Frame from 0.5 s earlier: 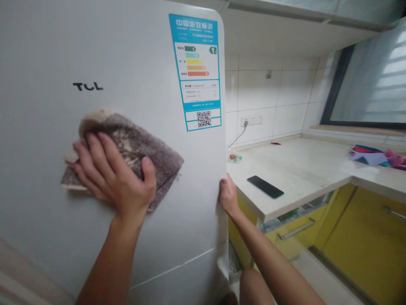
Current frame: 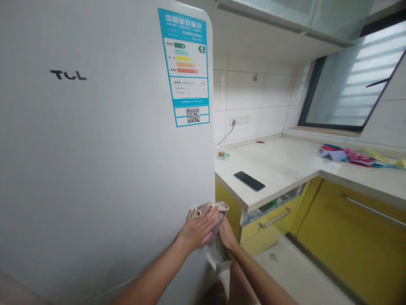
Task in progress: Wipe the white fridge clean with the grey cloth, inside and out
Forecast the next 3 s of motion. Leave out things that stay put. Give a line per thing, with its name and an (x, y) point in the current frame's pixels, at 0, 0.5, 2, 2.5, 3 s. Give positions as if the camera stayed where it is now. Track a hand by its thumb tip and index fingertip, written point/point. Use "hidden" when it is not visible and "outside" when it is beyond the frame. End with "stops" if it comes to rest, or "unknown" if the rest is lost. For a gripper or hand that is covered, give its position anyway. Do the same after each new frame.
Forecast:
grey cloth: (207, 220) (196, 225) outside (3, 124) (53, 141)
left hand: (213, 228)/(220, 212) (195, 216)/(203, 203) (23, 137)/outside unknown
right hand: (217, 218)/(211, 212) (221, 250)/(218, 248) (203, 33)/(200, 50) outside/(182, 20) outside/(184, 14)

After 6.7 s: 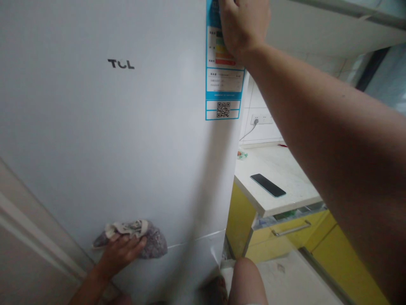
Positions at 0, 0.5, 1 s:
grey cloth: (132, 238) (135, 242) (138, 247)

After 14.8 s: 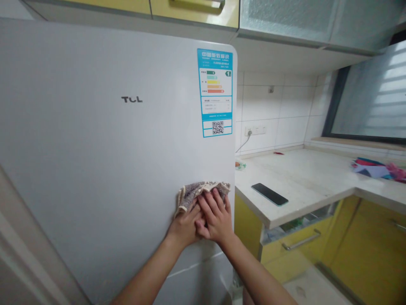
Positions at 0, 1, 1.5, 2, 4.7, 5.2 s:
grey cloth: (202, 197) (83, 144) (90, 261) (175, 261) hidden (217, 40)
left hand: (202, 220)/(213, 207) (135, 167)/(116, 141) (123, 262)/(114, 246) (194, 277)/(196, 256) (84, 297)/(93, 285) unknown
right hand: (197, 220)/(197, 197) (70, 169)/(50, 147) (74, 294)/(60, 277) (176, 286)/(166, 267) unknown

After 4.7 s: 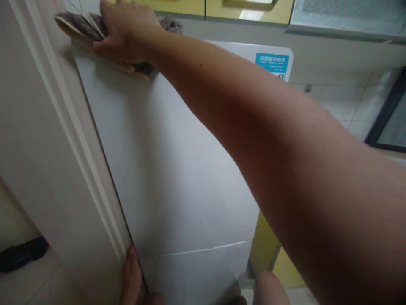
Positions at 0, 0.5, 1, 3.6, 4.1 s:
grey cloth: hidden (277, 42) (264, 206) (142, 227) (173, 262)

